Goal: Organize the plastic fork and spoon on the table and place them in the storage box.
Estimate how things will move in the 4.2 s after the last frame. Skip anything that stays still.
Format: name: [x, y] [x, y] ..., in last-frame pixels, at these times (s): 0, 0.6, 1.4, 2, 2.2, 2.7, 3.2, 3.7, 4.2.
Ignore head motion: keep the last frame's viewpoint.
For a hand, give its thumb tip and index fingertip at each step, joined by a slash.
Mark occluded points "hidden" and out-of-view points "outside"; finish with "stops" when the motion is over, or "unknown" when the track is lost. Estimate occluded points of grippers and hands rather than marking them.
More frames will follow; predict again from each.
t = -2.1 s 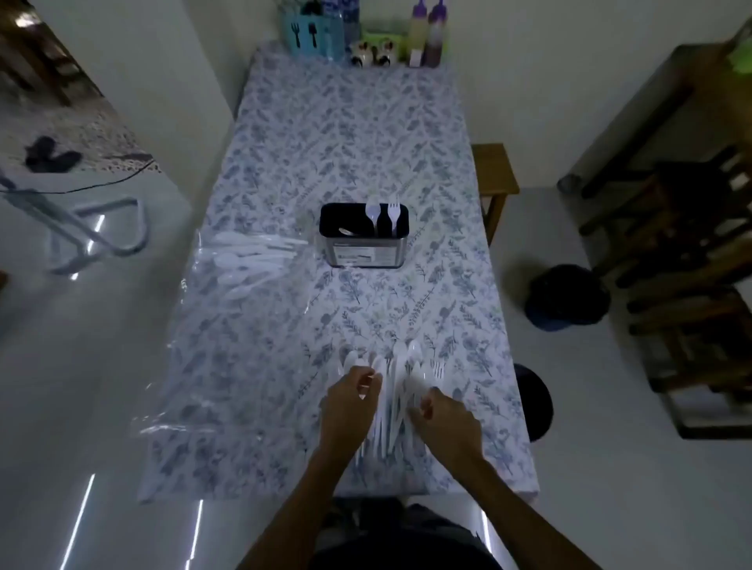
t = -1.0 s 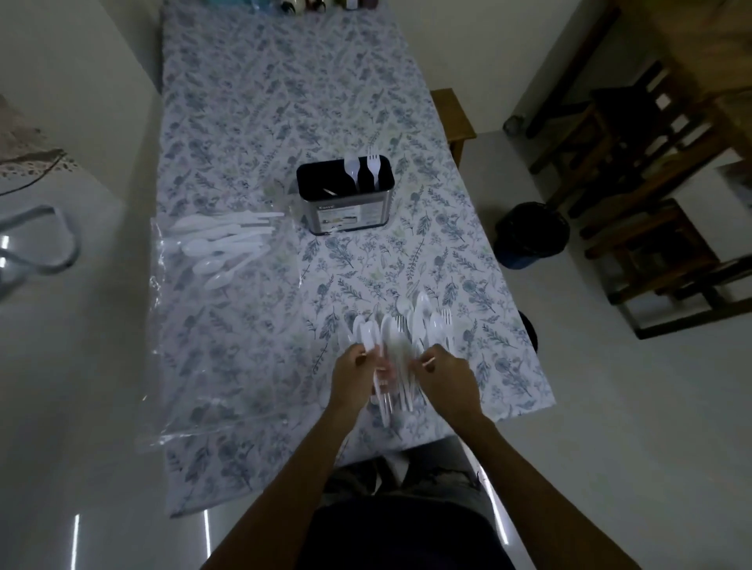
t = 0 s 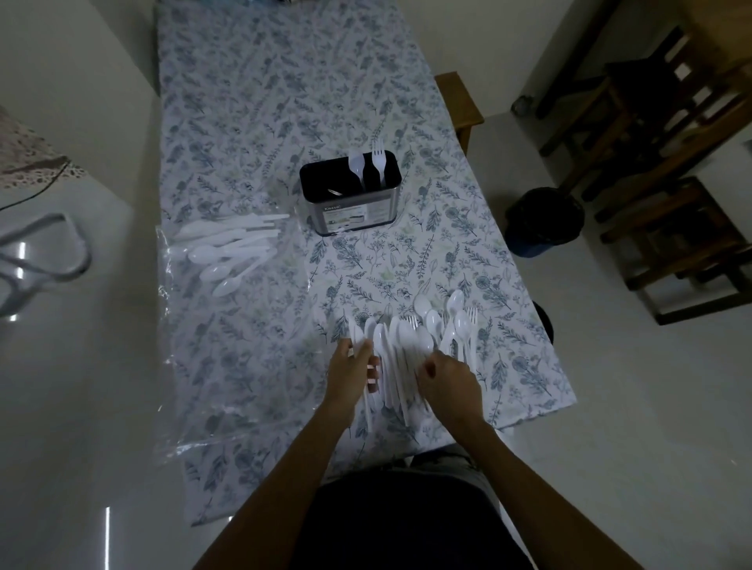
bunch of white plastic knives: [360, 364] [375, 350] [347, 363] [340, 368] [342, 368] [338, 372] [344, 375] [333, 375] [324, 375]
left hand: [368, 343]/[368, 351] [386, 332]/[383, 335] [361, 337]/[357, 346] [355, 346]/[351, 355] [362, 345]/[357, 355] [342, 350]/[346, 353] [352, 354]/[356, 360] [344, 353]/[349, 355] [338, 354]/[337, 357]
right hand: [426, 365]/[430, 374] [390, 379]/[398, 376] [406, 379]/[411, 382] [412, 376]/[417, 382] [402, 384]/[409, 386] [432, 358]/[433, 355] [431, 366]/[430, 348] [422, 365]/[424, 346] [424, 379]/[419, 358]

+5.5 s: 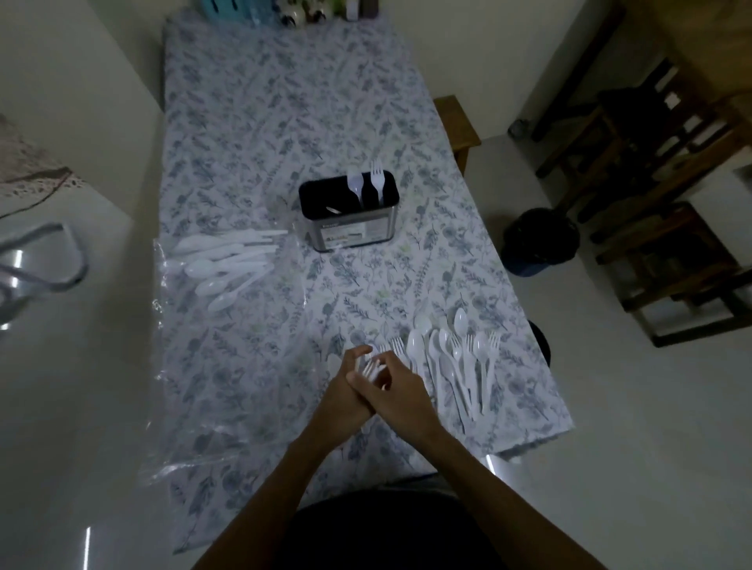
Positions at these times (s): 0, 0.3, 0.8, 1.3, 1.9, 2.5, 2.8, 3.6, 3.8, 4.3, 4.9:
bunch of white plastic knives: [369, 370] [381, 360] [378, 335] [359, 195] [328, 161] [334, 180] stops
bunch of white plastic spoons: hidden hidden hidden [354, 383] [354, 383] [354, 383] [350, 370] [337, 390] [343, 389] [347, 407] [355, 382]
left hand: [390, 389]/[371, 353] [392, 375]/[386, 359] [381, 350]/[379, 350] [349, 238]/[357, 232] [345, 194]/[320, 164] [329, 328]/[331, 330] [332, 372]/[334, 374] [318, 386]/[331, 385] [332, 384]/[336, 369] [338, 386]/[332, 368] [354, 376]/[349, 357]
right hand: [353, 371]/[366, 373] [381, 344]/[381, 354] [360, 331]/[374, 345] [347, 194]/[362, 202] [307, 163]/[335, 136] [370, 370]/[379, 375] [363, 392]/[369, 390] [351, 418]/[354, 400] [353, 424]/[350, 393] [385, 398]/[385, 373] [361, 405]/[356, 380]

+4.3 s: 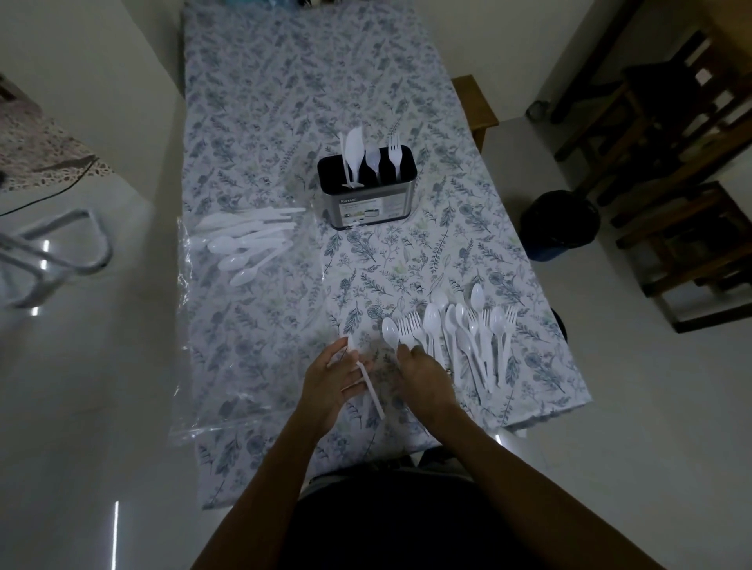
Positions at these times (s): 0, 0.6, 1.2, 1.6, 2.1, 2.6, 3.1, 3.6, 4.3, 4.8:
bunch of white plastic spoons: [365, 378] [373, 354] [375, 368] [383, 364] [382, 368] [385, 369] [395, 372] [385, 375] [378, 376] [379, 368]
left hand: [357, 356]/[351, 340] [372, 346]/[367, 329] [374, 350]/[365, 321] [380, 345]/[373, 322] [375, 346]/[371, 324] [379, 345]/[375, 324] [393, 346]/[387, 322] [376, 342]/[380, 327] [370, 333]/[380, 330] [374, 321]/[379, 324]
right hand: [402, 369]/[402, 346] [380, 373]/[374, 350] [430, 345]/[444, 344] [413, 357]/[413, 348] [413, 347]/[413, 347] [425, 355]/[427, 344] [411, 366]/[403, 362] [427, 360]/[429, 343] [453, 349]/[458, 351] [416, 372]/[408, 370]

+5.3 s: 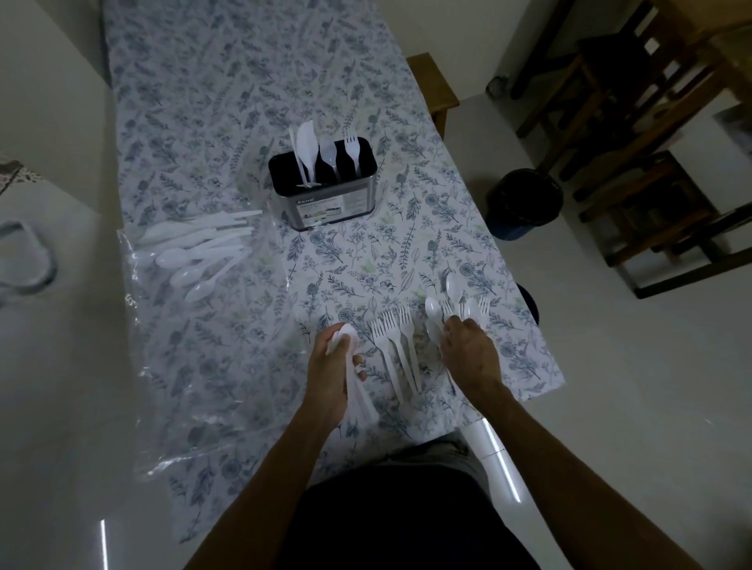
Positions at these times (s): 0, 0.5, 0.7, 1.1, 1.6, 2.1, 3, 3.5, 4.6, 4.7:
bunch of white plastic spoons: [355, 376] [376, 380] [377, 382] [369, 385] [391, 383] [408, 373] [417, 363] [423, 352] [408, 296] [410, 289]
left hand: [350, 338]/[348, 325] [374, 329]/[378, 324] [381, 335]/[385, 335] [369, 350]/[372, 332] [396, 331]/[394, 332] [413, 332]/[409, 331] [423, 316]/[420, 315] [427, 303]/[432, 308] [432, 278]/[419, 282] [436, 279]/[429, 300]
right hand: [449, 333]/[450, 330] [386, 377]/[387, 372] [388, 382]/[383, 379] [441, 361]/[443, 356] [419, 364]/[416, 358] [457, 331]/[467, 325] [481, 318]/[489, 317] [460, 320]/[461, 319] [430, 325]/[443, 333] [431, 310]/[438, 318]

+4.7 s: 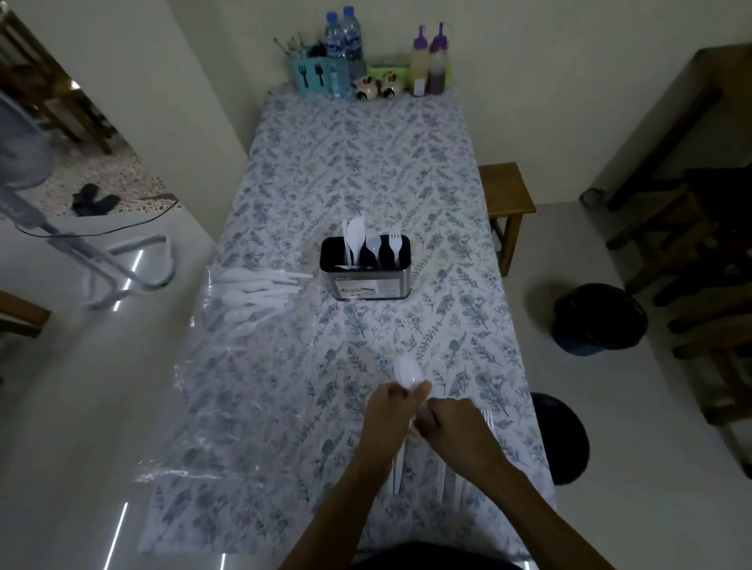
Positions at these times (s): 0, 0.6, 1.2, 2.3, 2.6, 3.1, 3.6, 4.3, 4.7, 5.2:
bunch of white plastic spoons: [411, 383] [411, 353] [407, 352] [377, 244] [377, 250] stops
bunch of white plastic forks: [429, 458] [429, 458] [429, 458] [429, 458] [429, 458] [429, 458] [402, 455] [388, 439] [365, 441] [347, 438]
left hand: [427, 383]/[420, 401] [416, 361]/[416, 373] [412, 362]/[405, 361] [385, 249]/[349, 213] [373, 300]/[361, 297] [454, 446]/[450, 445] [404, 431]/[408, 438] [392, 418]/[399, 436] [357, 425]/[368, 431] [350, 404]/[362, 421]
right hand: [418, 412]/[426, 422] [406, 392]/[411, 396] [399, 381]/[403, 375] [374, 259]/[398, 227] [439, 311]/[451, 300] [489, 463]/[503, 468] [458, 444]/[471, 447] [428, 451]/[434, 443] [406, 430]/[412, 438] [385, 429]/[384, 427]

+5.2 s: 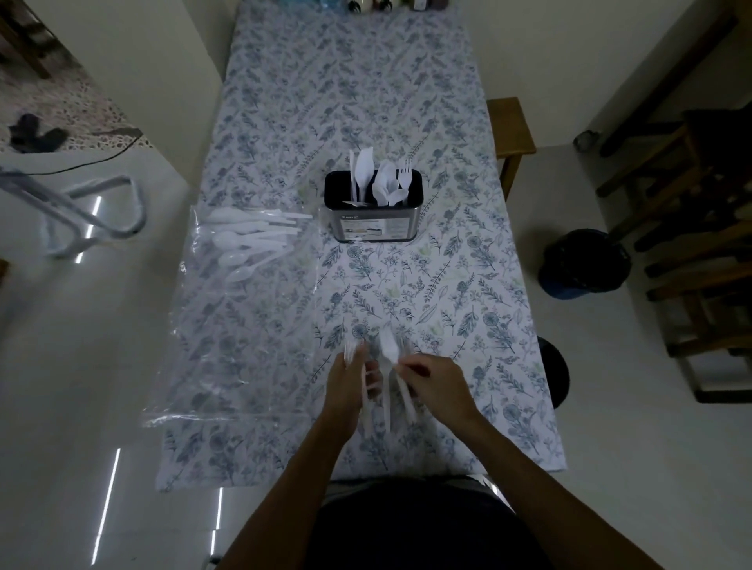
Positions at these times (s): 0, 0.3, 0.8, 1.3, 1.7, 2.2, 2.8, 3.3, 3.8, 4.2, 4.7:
bunch of white plastic forks: [360, 378] [354, 376] [353, 368] [328, 375] [360, 363] [420, 330] [439, 142] [408, 162] [412, 181] stops
left hand: [365, 345]/[375, 361] [351, 346]/[355, 353] [366, 347]/[367, 357] [346, 338]/[350, 354] [371, 363]/[362, 359] [426, 341]/[412, 352] [433, 165]/[424, 165] [404, 177]/[394, 156] [355, 222]/[335, 201] [351, 173]/[349, 176] [358, 167]/[348, 153]
right hand: [401, 367]/[399, 366] [394, 359]/[406, 372] [359, 387]/[368, 386] [357, 373]/[366, 364] [362, 362]/[371, 354] [426, 319]/[424, 319] [440, 138]/[453, 125] [400, 166]/[416, 144] [435, 188]/[443, 183] [436, 222]/[442, 214] [444, 221]/[451, 212]

